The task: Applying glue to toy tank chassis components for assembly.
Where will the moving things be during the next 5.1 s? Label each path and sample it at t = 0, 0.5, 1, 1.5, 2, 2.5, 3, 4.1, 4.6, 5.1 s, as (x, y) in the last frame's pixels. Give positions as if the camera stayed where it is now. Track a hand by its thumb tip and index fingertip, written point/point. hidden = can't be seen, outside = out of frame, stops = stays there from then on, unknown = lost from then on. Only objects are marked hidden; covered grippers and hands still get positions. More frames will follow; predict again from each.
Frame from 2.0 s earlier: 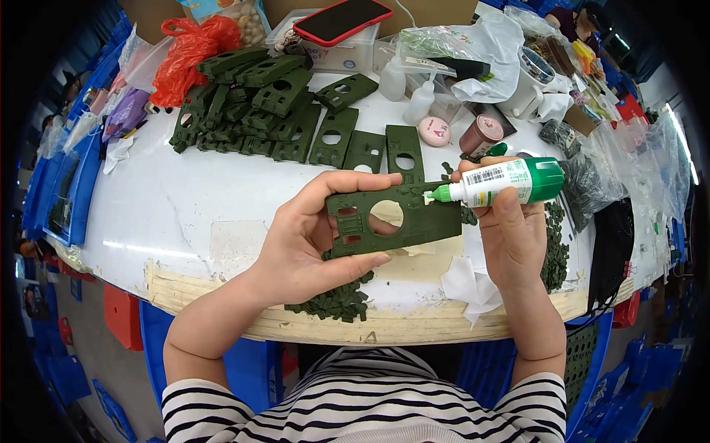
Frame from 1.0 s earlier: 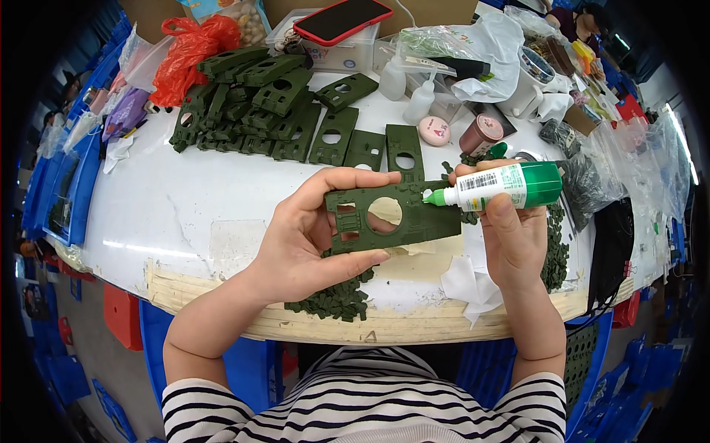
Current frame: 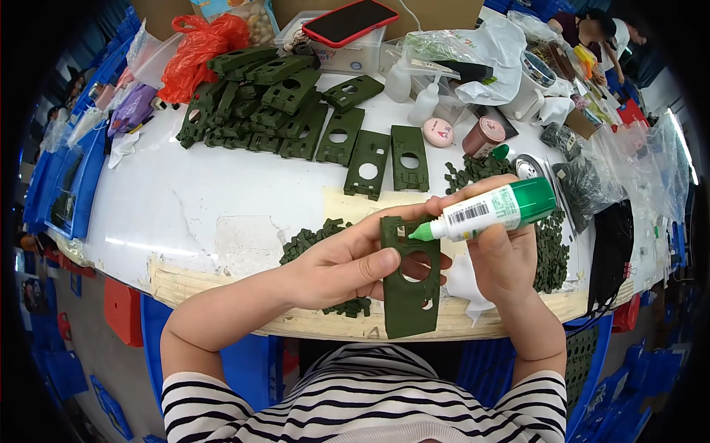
green and white glue bottle: (489, 212) (479, 218) (476, 219) (476, 219) (480, 212) (477, 222) (478, 222) (503, 199) stops
right hand: (499, 231)/(467, 186) (464, 242)/(459, 192) (468, 242)/(457, 194) (463, 242)/(461, 192) (479, 235)/(459, 192) (473, 246)/(455, 198) (460, 249)/(457, 201) (504, 214)/(480, 179) stops

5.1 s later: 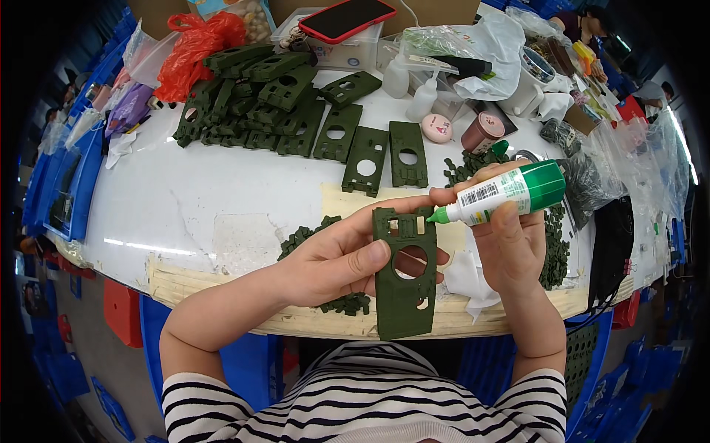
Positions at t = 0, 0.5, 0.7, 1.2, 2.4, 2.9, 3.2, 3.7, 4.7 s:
green and white glue bottle: (501, 193) (501, 193) (503, 191) (500, 194) (524, 163) (515, 164) (514, 166) (518, 157) (503, 182)
green toy tank chassis: (405, 271) (405, 272) (403, 270) (404, 270) (256, 195) (209, 219) stops
green toy tank chassis: (238, 58) (238, 58) (238, 58) (238, 58) (238, 58) (238, 58) (238, 58) (263, 44) (407, 217)
left hand: (387, 240)/(431, 199) (387, 241)/(431, 201) (385, 237)/(433, 200) (384, 235)/(432, 199) (233, 220)/(231, 157) (216, 232)/(182, 206) (213, 127)/(181, 101) (262, 62)/(239, 24) (384, 255)/(390, 182)
right hand: (500, 207)/(476, 175) (504, 208)/(479, 173) (510, 208)/(479, 170) (501, 212)/(473, 178) (542, 165)/(514, 140) (533, 164)/(506, 140) (527, 165)/(503, 139) (529, 156)/(504, 136) (498, 195)/(490, 161)

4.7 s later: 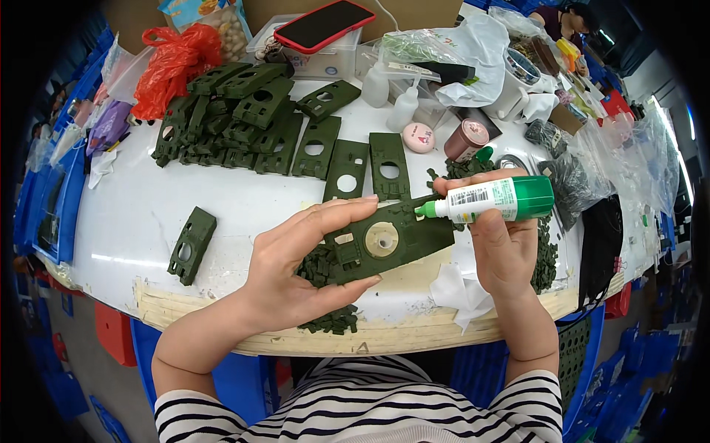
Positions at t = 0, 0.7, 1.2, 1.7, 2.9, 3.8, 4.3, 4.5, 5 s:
green and white glue bottle: (490, 200) (492, 200) (492, 199) (493, 203) (504, 206) (460, 236) stops
green toy tank chassis: (390, 237) (392, 237) (392, 236) (391, 235) (373, 244) (395, 295) stops
left hand: (369, 278)/(372, 205) (370, 279)/(372, 206) (364, 278)/(370, 204) (361, 278)/(365, 200) (336, 231)/(367, 180) (376, 271)/(403, 227) stops

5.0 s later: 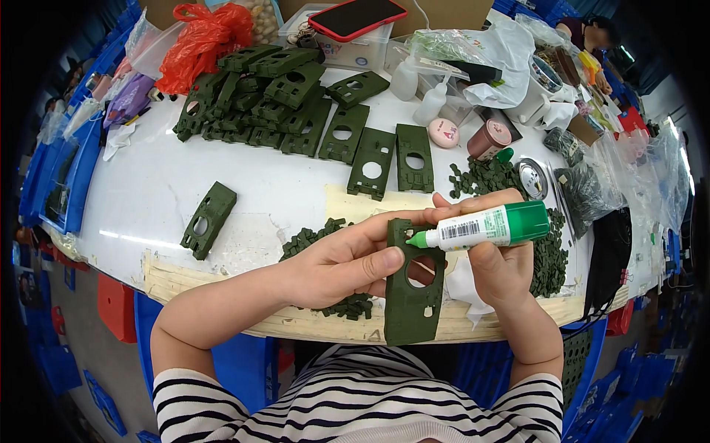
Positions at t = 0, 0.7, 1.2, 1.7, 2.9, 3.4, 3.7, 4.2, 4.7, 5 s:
green and white glue bottle: (484, 227) (491, 219) (510, 206) (509, 209) (507, 209) (508, 209) (522, 187) (521, 192) (524, 198) (519, 195)
green toy tank chassis: (415, 280) (415, 280) (411, 275) (411, 275) hidden (410, 273) (397, 243) (230, 259) (226, 227) (226, 227)
left hand: (400, 248)/(427, 216) (401, 248)/(431, 218) (394, 238)/(429, 210) (391, 237)/(430, 209) unknown
right hand: (473, 253)/(468, 205) (494, 236)/(473, 200) (514, 221)/(489, 186) (515, 223)/(490, 189) (514, 226)/(490, 190) (514, 226)/(490, 191) (544, 192)/(506, 167) (538, 197)/(511, 167) (538, 206)/(512, 176) (532, 201)/(508, 174)

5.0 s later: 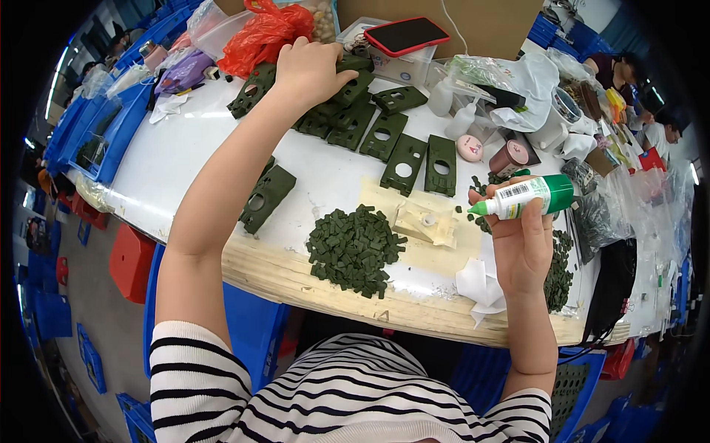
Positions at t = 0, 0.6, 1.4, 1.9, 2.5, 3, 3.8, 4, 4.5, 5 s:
green and white glue bottle: (525, 197) (549, 190) (523, 196) (524, 197) (523, 196) (524, 197) (524, 193) (522, 195) (526, 189) (524, 202)
green toy tank chassis: (346, 62) (450, 182) (439, 204) (440, 203) (439, 204) (440, 202) (439, 200) (439, 201) (438, 200) (426, 242)
left hand: (348, 71)/(330, 57) (418, 208)/(406, 174) (409, 231)/(396, 207) (415, 231)/(400, 208) (414, 232)/(400, 209) (411, 232)/(396, 206) (413, 230)/(398, 204) (409, 231)/(393, 205) (410, 234)/(399, 187) (421, 204)/(442, 184)
right hand: (536, 203)/(517, 180) (560, 197)/(541, 170) (520, 204)/(513, 173) (521, 205)/(515, 176) (521, 203)/(516, 176) (522, 205)/(512, 179) (525, 201)/(513, 176) (519, 202)/(510, 179) (539, 195)/(520, 174) (539, 214)/(510, 184)

